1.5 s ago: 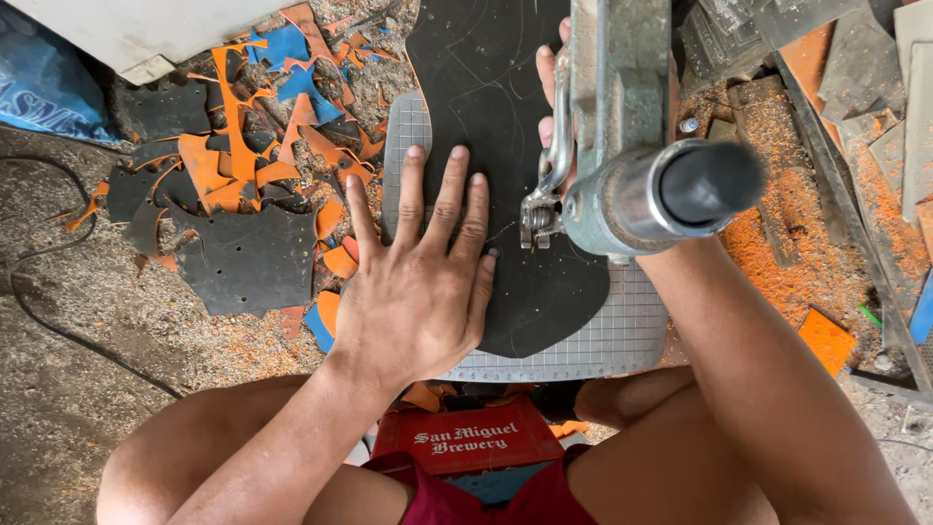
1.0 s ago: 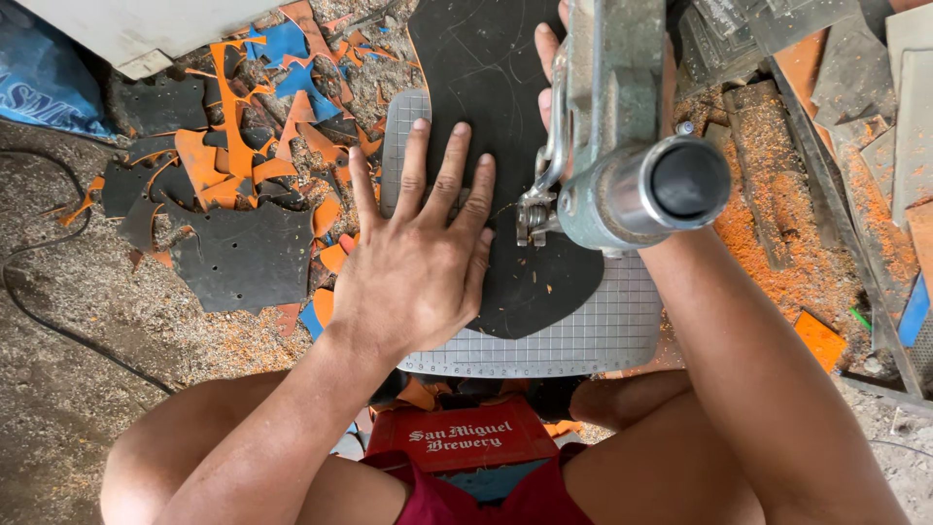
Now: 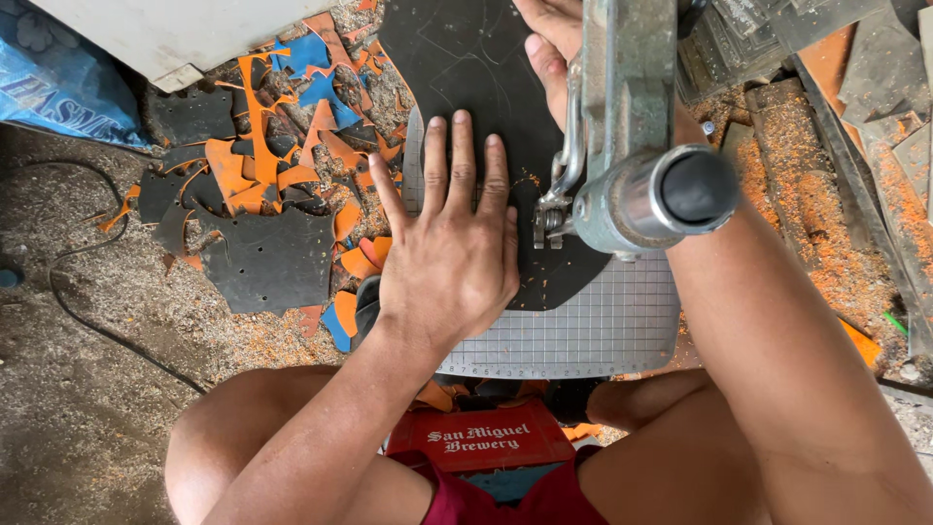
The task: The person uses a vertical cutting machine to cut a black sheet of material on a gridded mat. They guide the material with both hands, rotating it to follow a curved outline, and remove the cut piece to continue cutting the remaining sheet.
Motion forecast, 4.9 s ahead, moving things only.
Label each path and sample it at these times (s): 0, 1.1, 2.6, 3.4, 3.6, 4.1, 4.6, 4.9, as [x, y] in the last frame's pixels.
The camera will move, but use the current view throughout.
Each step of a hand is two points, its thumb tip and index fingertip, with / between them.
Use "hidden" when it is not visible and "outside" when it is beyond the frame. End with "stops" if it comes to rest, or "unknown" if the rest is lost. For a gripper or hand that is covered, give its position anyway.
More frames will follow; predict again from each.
large black sheet with traced outlines: [481, 88] [465, 72] [420, 82] [374, 108] [355, 117] [333, 151] [314, 166] [312, 159]
left hand: [507, 210]/[490, 138] [498, 190]/[470, 118] [489, 234]/[481, 157] [494, 232]/[454, 157] [494, 226]/[449, 155] [494, 220]/[435, 160] [489, 211]/[427, 158] [414, 178]/[369, 140]
right hand: [536, 33]/outside outside/[574, 4] [593, 229]/[579, 192] [593, 142]/[597, 126] [584, 126]/[593, 117] [581, 104]/[598, 103] [573, 98]/[593, 98] [562, 268]/[598, 259]

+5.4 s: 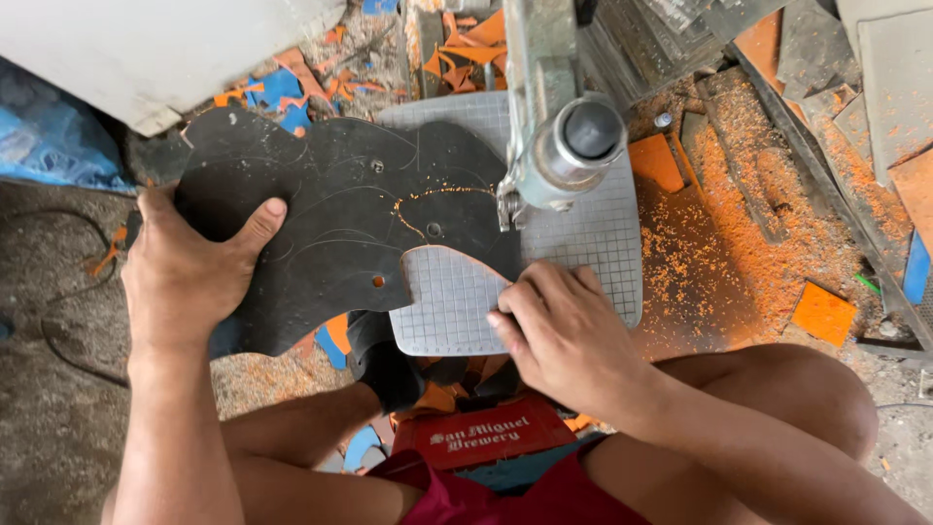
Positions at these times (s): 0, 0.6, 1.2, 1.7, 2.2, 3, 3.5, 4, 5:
large black sheet with traced outlines: [328, 219] [359, 329] [360, 326] [362, 320] [368, 309] [354, 306] [324, 247] [408, 322] [652, 119]
small black cut-out piece: hidden hidden hidden hidden [464, 215] [463, 191] [486, 271] hidden hidden
left hand: [283, 216]/[171, 199] [277, 386]/[260, 363] [278, 383]/[269, 356] [274, 377]/[255, 353] [281, 375]/[265, 358] [247, 319]/[238, 297] [211, 228]/[199, 206] [345, 394]/[326, 357] [443, 318]/[471, 280]
right hand: [494, 322]/[512, 310] [559, 313]/[555, 262] [563, 296]/[551, 251] [565, 274]/[554, 231] [561, 255]/[567, 240] [531, 300]/[533, 269] [505, 405]/[507, 279] [531, 396]/[513, 336] [555, 234]/[549, 159]

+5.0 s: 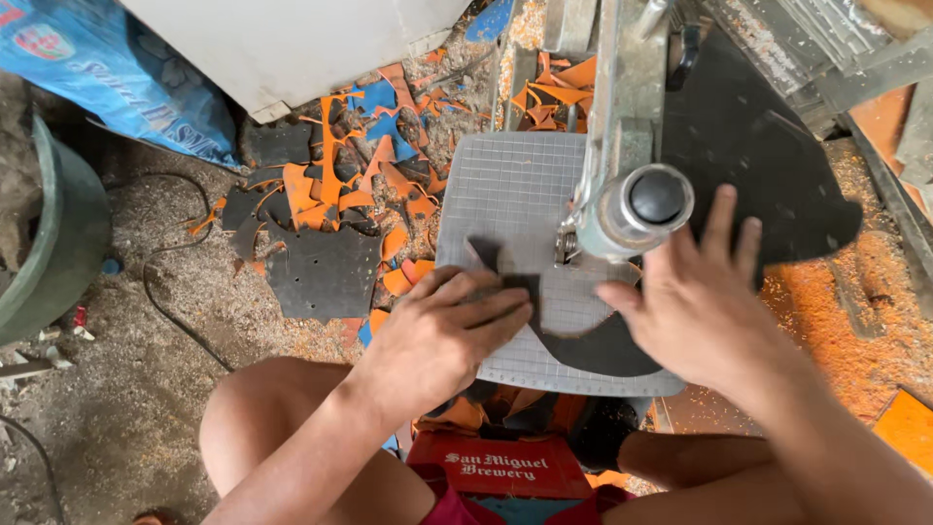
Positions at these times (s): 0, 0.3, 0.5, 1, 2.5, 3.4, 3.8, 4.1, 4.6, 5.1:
large black sheet with traced outlines: [736, 182] [570, 118] [572, 109] [541, 100] [505, 111] [589, 100] [725, 88] [751, 97] [770, 114] [780, 126]
narrow curved black cut piece: hidden hidden hidden hidden hidden [532, 234] [540, 218] [541, 202] [562, 182] [493, 74]
left hand: [484, 338]/[518, 308] [519, 328]/[529, 316] [523, 314]/[539, 286] [533, 299]/[531, 264] [536, 307]/[522, 294] [525, 252]/[525, 208] [527, 245]/[539, 187] [530, 230]/[545, 169] [538, 218]/[560, 153] [523, 127]/[514, 77]
right hand: [612, 279]/[620, 204] [598, 217]/[585, 171] [594, 183]/[600, 154] [541, 158]/[553, 122] [546, 97]/[534, 97] [614, 118]/[625, 89] [610, 188]/[626, 105] [631, 212]/[634, 145] [636, 222]/[683, 147] [662, 203]/[707, 156]

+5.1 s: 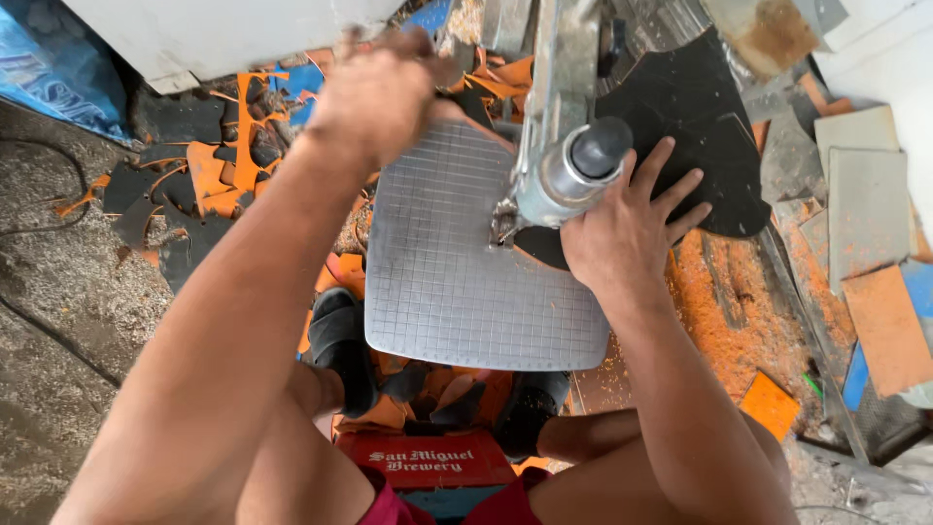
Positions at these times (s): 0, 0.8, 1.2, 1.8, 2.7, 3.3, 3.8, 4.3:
large black sheet with traced outlines: [678, 139] [619, 284] [618, 277] [626, 257] [632, 244] [636, 202] [646, 173] [645, 147]
left hand: [458, 117]/[451, 68] [470, 369]/[439, 295] [453, 345]/[425, 271] [440, 335]/[443, 277] [478, 327]/[444, 255] [476, 306]/[445, 236] [476, 292]/[448, 220] [480, 283]/[448, 211]
right hand: [582, 202]/[621, 162] [532, 383]/[557, 289] [512, 363]/[544, 280] [534, 343]/[550, 255] [541, 329]/[569, 269] [540, 317]/[571, 244] [539, 294]/[551, 224] [545, 270]/[560, 177]

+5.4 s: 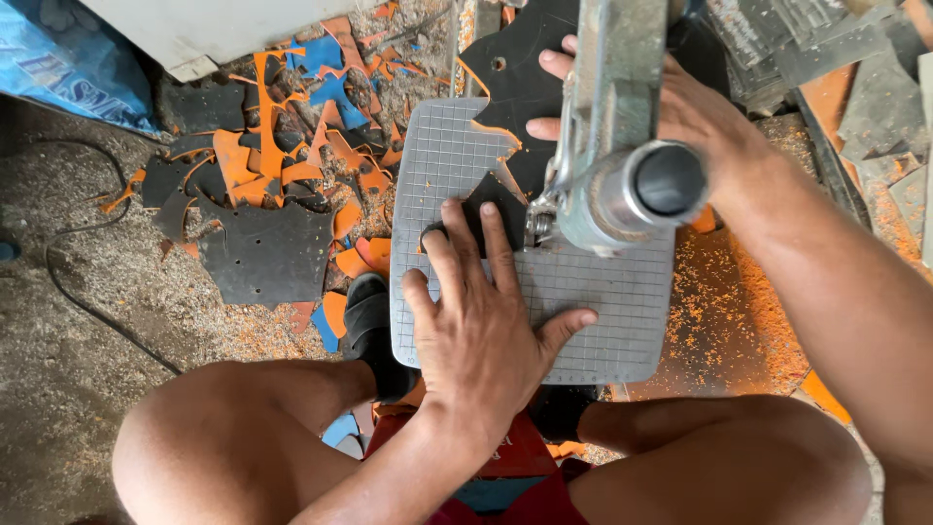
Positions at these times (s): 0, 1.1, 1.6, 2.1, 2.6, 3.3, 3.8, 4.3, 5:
large black sheet with traced outlines: [561, 95] [677, 283] [641, 335] [648, 284] [645, 276] [639, 276] [637, 270] [616, 215] [610, 212]
left hand: [592, 311]/[480, 211] [537, 484]/[514, 402] [509, 415]/[510, 338] [507, 354]/[501, 275] [522, 347]/[502, 278] [514, 330]/[503, 262] [512, 311]/[504, 244] [512, 326]/[512, 262] [516, 316]/[512, 253]
right hand: [568, 158]/[530, 129] [591, 395]/[591, 325] [632, 475]/[584, 422] [574, 422]/[601, 322] [572, 383]/[623, 285] [571, 356]/[621, 250] [566, 349]/[622, 237] [609, 341]/[625, 220] [602, 333]/[626, 228]

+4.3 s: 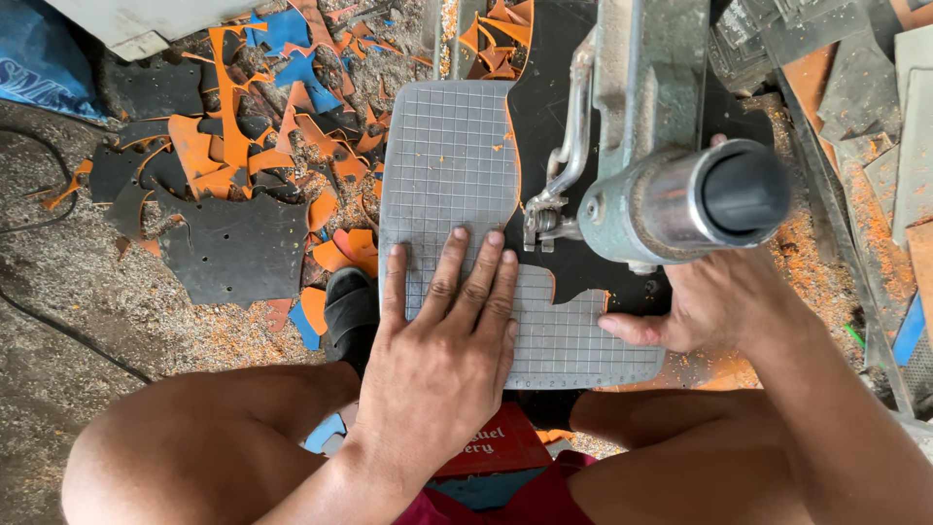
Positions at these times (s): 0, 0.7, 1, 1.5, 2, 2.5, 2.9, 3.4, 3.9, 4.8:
large black sheet with traced outlines: [612, 204] [606, 202] [623, 236] [646, 256] [666, 258] [644, 267] [635, 269] [632, 280] [580, 347] [539, 346]
left hand: [507, 324]/[505, 256] [511, 313]/[505, 247] [507, 297]/[504, 229] [505, 273]/[509, 208] [505, 252]/[516, 187] [505, 246]/[508, 176] [506, 250]/[506, 181] [529, 378]/[517, 322] [478, 358]/[461, 293] [514, 316]/[435, 211]
right hand: [604, 334]/[619, 208] [598, 326]/[620, 217] [580, 325]/[621, 223] [549, 319]/[648, 206] [525, 305]/[632, 222] [592, 387]/[604, 237] [594, 389]/[612, 227] [540, 383]/[606, 248] [625, 303]/[634, 246] [592, 362]/[588, 281]

